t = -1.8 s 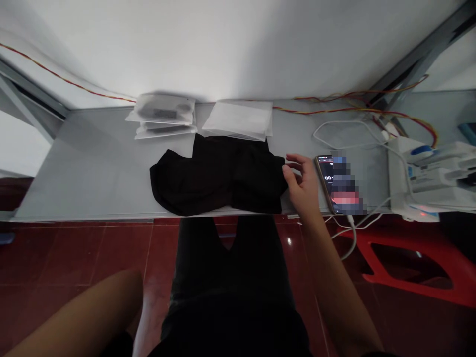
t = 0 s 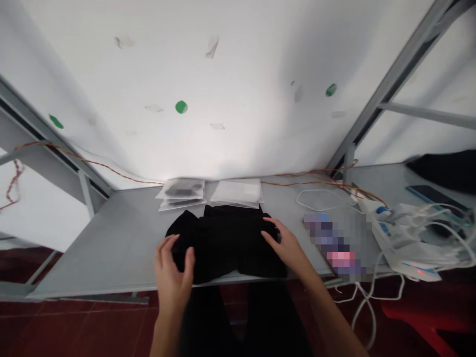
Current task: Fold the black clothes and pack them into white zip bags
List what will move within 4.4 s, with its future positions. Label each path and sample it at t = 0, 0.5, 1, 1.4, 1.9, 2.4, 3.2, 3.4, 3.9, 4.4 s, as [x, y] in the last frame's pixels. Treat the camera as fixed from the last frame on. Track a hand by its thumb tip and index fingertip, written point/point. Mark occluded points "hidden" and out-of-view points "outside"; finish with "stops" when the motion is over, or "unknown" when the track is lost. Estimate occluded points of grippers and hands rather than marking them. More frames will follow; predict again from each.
black garment: [227, 246] [226, 259] [223, 241] [209, 247] [229, 241] stops
black garment: hidden hidden hidden hidden [181, 196] [224, 239] [235, 237] [254, 233] [256, 238] hidden
white zip bag with label: [183, 188] [183, 188] [183, 188] [183, 188] [185, 194] [226, 233] [233, 232] [254, 230] [254, 234] [229, 244]
left hand: [189, 246]/[178, 233] [190, 265]/[190, 265] [201, 205]/[205, 200] [206, 242]/[207, 224] [160, 192]/[161, 191] [196, 236]/[198, 232] [259, 250]/[261, 250] [224, 250]/[228, 250] [238, 215]/[237, 218] [209, 253]/[206, 260]
right hand: [264, 232]/[262, 220] [284, 254]/[278, 250] [261, 202]/[254, 189] [224, 242]/[219, 223] [193, 190]/[196, 187] [249, 233]/[249, 230] [279, 245]/[271, 248] [297, 237]/[293, 239] [280, 236]/[287, 221] [244, 236]/[244, 237]

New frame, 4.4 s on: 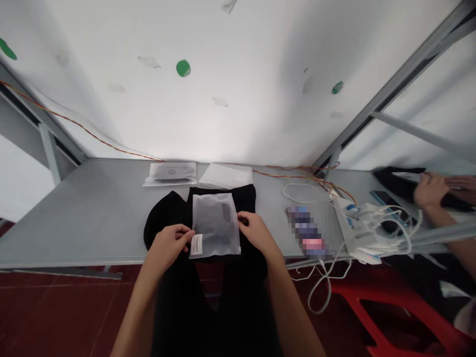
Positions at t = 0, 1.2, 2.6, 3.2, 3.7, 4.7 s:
black garment: hidden [250, 220] [252, 220] [252, 220] [247, 218] [219, 221]
white zip bag with label: [216, 225] [202, 225] [226, 175] [230, 173] stops
left hand: [196, 231]/[192, 238] [179, 232]/[172, 231] [208, 173]/[209, 164] [222, 185]/[227, 182] [254, 221]/[253, 215] [186, 220]/[190, 206]
right hand: [233, 218]/[232, 219] [260, 207]/[260, 202] [243, 179]/[247, 179] [266, 189]/[267, 182] [261, 208]/[257, 200] [257, 224]/[258, 212]

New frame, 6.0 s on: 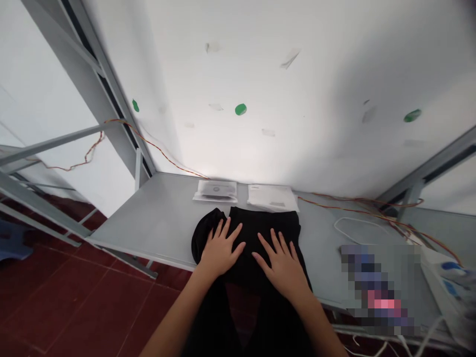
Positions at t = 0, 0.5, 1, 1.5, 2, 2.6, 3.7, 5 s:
black garment: [251, 250] [259, 261] [259, 261] [259, 261] [259, 261] [259, 261] hidden hidden
black garment: [216, 193] [217, 195] [244, 207] [260, 239] [280, 238] [270, 247] [285, 238] [283, 242]
white zip bag with logo: [216, 190] [217, 192] [245, 203] [259, 235] [278, 235] [265, 241] [240, 241] [271, 194]
left hand: [242, 244]/[242, 224] [195, 195]/[196, 193] [213, 208]/[213, 202] [292, 274]/[294, 267] [257, 249]/[259, 250] [261, 226]/[256, 227] [235, 239]/[227, 241] [303, 273]/[290, 252]
right hand: [254, 255]/[259, 234] [239, 198]/[240, 193] [264, 217]/[263, 211] [298, 270]/[298, 257] [319, 253]/[316, 255] [297, 236]/[304, 219] [289, 254]/[288, 245] [312, 241]/[305, 234]

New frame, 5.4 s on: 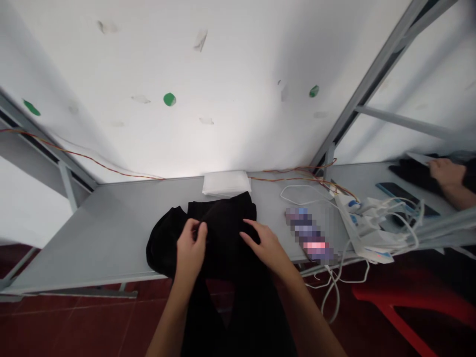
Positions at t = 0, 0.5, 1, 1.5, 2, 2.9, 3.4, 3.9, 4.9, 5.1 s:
black garment: [225, 233] [221, 237] [217, 240] [218, 238] [221, 238] [216, 238] [215, 241] [216, 239] stops
left hand: [203, 225]/[202, 232] [193, 234]/[186, 217] [186, 244]/[183, 220] [190, 247]/[196, 237] [200, 210]/[204, 199] [203, 235]/[201, 218] stops
right hand: [244, 232]/[243, 220] [242, 236]/[244, 217] [265, 257]/[260, 260] [255, 235]/[239, 224] [237, 208]/[233, 194] [220, 234]/[227, 214] unknown

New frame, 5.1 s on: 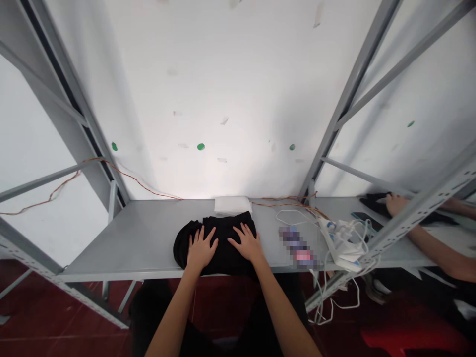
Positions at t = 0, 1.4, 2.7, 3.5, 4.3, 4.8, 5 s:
black garment: [225, 245] [227, 248] [225, 246] [225, 246] [233, 240] stops
left hand: [216, 241]/[214, 228] [211, 220]/[209, 214] [195, 235]/[192, 246] [187, 245]/[181, 246] [233, 249]/[233, 242] [193, 244]/[192, 239] [195, 243]/[195, 238]
right hand: [229, 239]/[234, 227] [249, 220]/[249, 211] [254, 235]/[254, 244] [215, 242]/[211, 231] [237, 225]/[237, 215] [203, 240]/[211, 225] [214, 237]/[213, 220]

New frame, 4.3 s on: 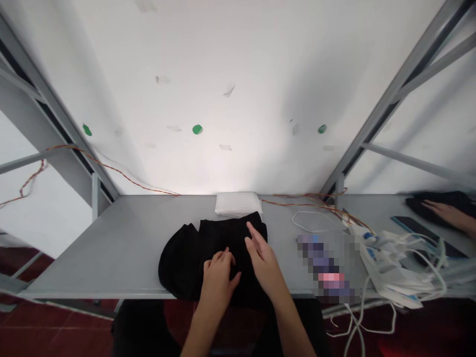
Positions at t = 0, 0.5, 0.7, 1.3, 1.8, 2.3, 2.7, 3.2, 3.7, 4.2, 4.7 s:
black garment: [237, 253] [237, 251] [238, 252] [242, 243] [248, 254] [248, 254] [258, 250] [254, 250] [246, 249] [243, 255] [246, 252]
white zip bag with logo: [238, 203] [238, 203] [238, 203] [238, 203] [236, 203] [236, 202] [217, 243] [208, 239] [206, 241] [212, 240] [215, 244]
left hand: [236, 269]/[237, 258] [184, 260]/[184, 251] [187, 259]/[187, 250] [235, 260]/[244, 250] [222, 218]/[224, 215] [229, 210]/[227, 206] [218, 254]/[221, 252] [219, 252]/[217, 254] [218, 256]/[219, 254] [223, 259]/[222, 262] [230, 264]/[230, 266]
right hand: [243, 239]/[242, 222] [196, 254]/[209, 233] [211, 250]/[212, 226] [250, 252]/[244, 235] [256, 216]/[252, 210] [247, 207]/[249, 201] [254, 251]/[247, 224] [260, 255]/[252, 237] [241, 252]/[233, 240] [240, 252]/[231, 244] [232, 256]/[233, 239]

